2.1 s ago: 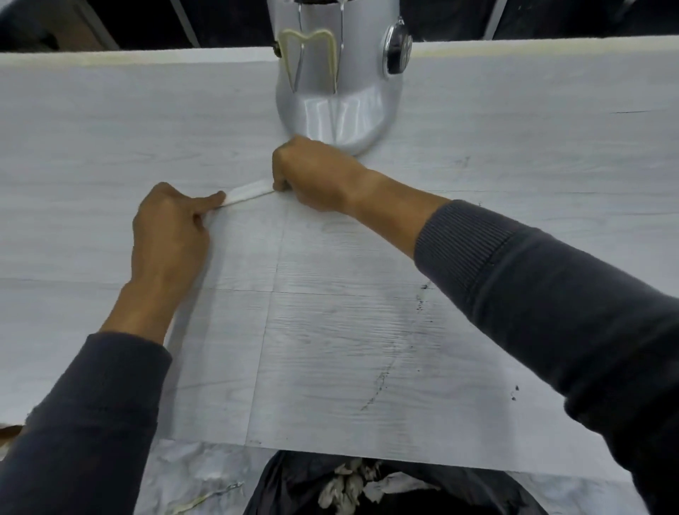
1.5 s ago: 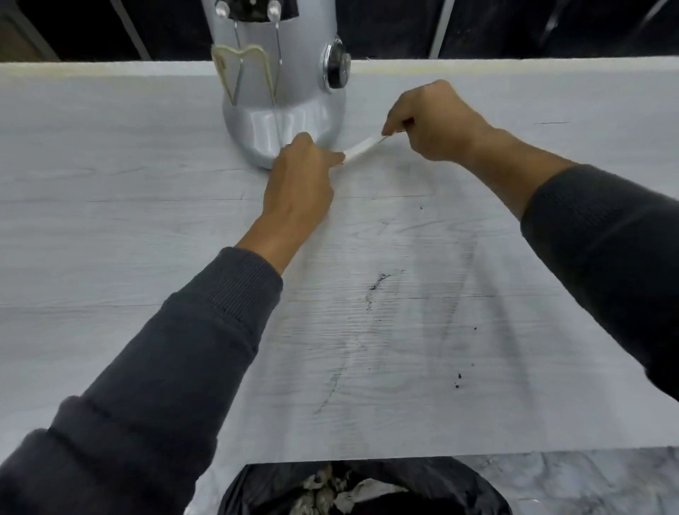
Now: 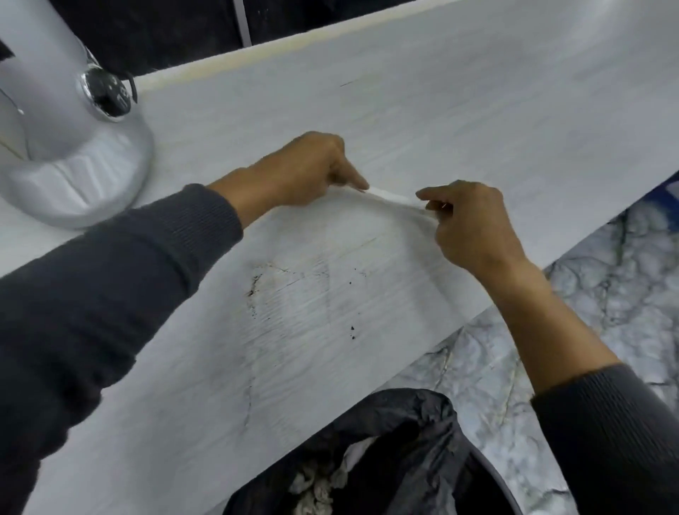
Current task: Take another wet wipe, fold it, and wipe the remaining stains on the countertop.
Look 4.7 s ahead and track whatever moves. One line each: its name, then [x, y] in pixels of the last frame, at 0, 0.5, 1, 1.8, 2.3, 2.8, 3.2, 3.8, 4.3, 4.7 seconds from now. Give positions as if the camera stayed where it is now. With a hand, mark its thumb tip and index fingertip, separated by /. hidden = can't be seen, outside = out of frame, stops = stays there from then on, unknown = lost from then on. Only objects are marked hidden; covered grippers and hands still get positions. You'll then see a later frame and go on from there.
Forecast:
folded white wet wipe: [395, 199] [311, 273] [411, 277] [236, 212] [275, 369] [302, 369] [246, 267] [274, 266] [272, 209] [262, 282]
left hand: [338, 180]/[365, 183] [258, 248]/[293, 245] [387, 255]/[391, 252] [172, 234]/[205, 213] [203, 434]/[233, 388] [221, 413]/[255, 376] [184, 309]/[204, 277] [204, 301]/[234, 267] [218, 228]/[244, 213] [213, 311]/[235, 286]
right hand: [452, 213]/[422, 192] [338, 325]/[334, 322] [441, 328]/[430, 304] [282, 208]/[270, 204] [341, 341]/[308, 342] [366, 323]/[333, 331] [299, 249]/[273, 250] [334, 246]/[303, 237] [329, 194]/[298, 194] [297, 272]/[289, 269]

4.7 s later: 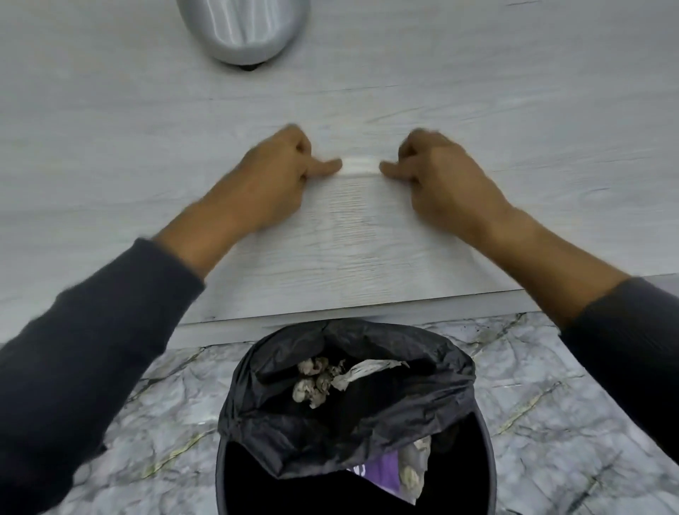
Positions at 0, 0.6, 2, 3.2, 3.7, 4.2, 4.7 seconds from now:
folded white wet wipe: [361, 166] [294, 143] [390, 279] [401, 125] [376, 95] [338, 248] [473, 91]
left hand: [311, 173]/[336, 161] [231, 154]/[263, 138] [297, 292]/[352, 278] [364, 126]/[379, 125] [332, 90]/[346, 88] [268, 269]/[302, 258] [427, 73]/[451, 80]
right hand: [397, 168]/[388, 167] [345, 126]/[325, 125] [461, 289]/[421, 272] [448, 144]/[431, 149] [433, 93]/[411, 90] [401, 249]/[375, 240] [529, 104]/[503, 95]

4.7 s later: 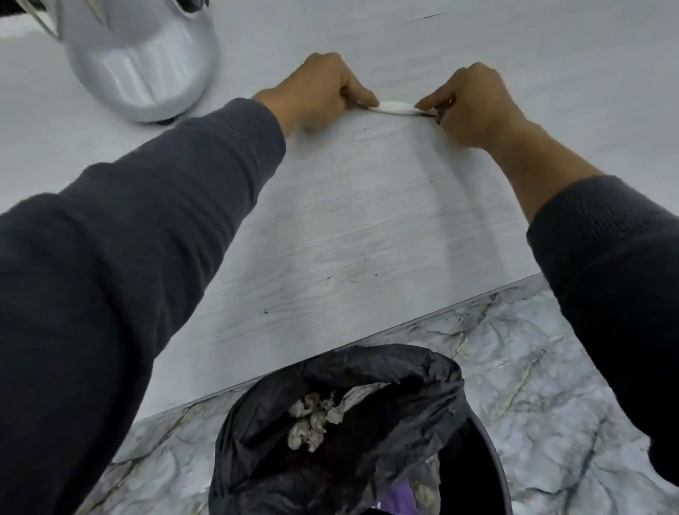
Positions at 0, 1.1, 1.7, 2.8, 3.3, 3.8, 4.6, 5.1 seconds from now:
folded white wet wipe: [397, 108] [320, 290] [248, 196] [344, 298] [351, 214] [228, 328] [359, 322] [340, 184]
left hand: [349, 99]/[373, 101] [239, 297]/[291, 295] [190, 217]/[218, 191] [291, 355]/[315, 312] [280, 230]/[321, 208] [130, 406]/[175, 357] [315, 402]/[331, 342] [282, 185]/[305, 169]
right hand: [451, 112]/[425, 107] [377, 297]/[348, 288] [289, 183]/[284, 184] [390, 272]/[371, 275] [408, 204]/[378, 199] [298, 290]/[267, 295] [406, 301]/[395, 305] [402, 172]/[379, 166]

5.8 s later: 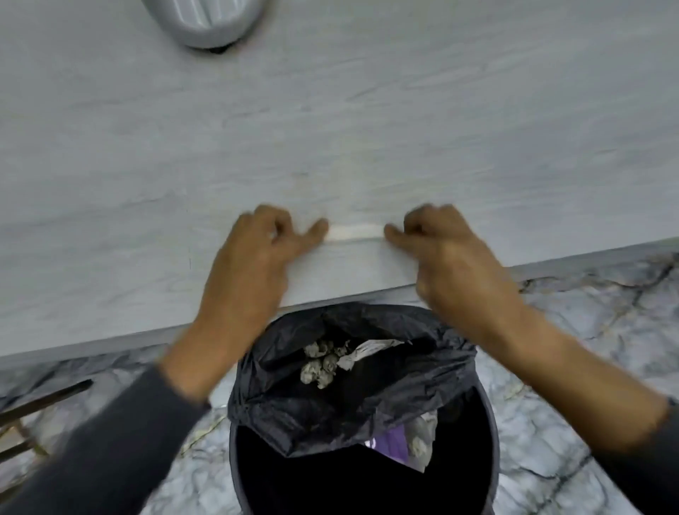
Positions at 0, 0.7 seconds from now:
folded white wet wipe: [355, 231] [493, 201]
left hand: [283, 249]/[322, 222] [445, 172]/[472, 171]
right hand: [422, 249]/[398, 226] [541, 237]/[530, 217]

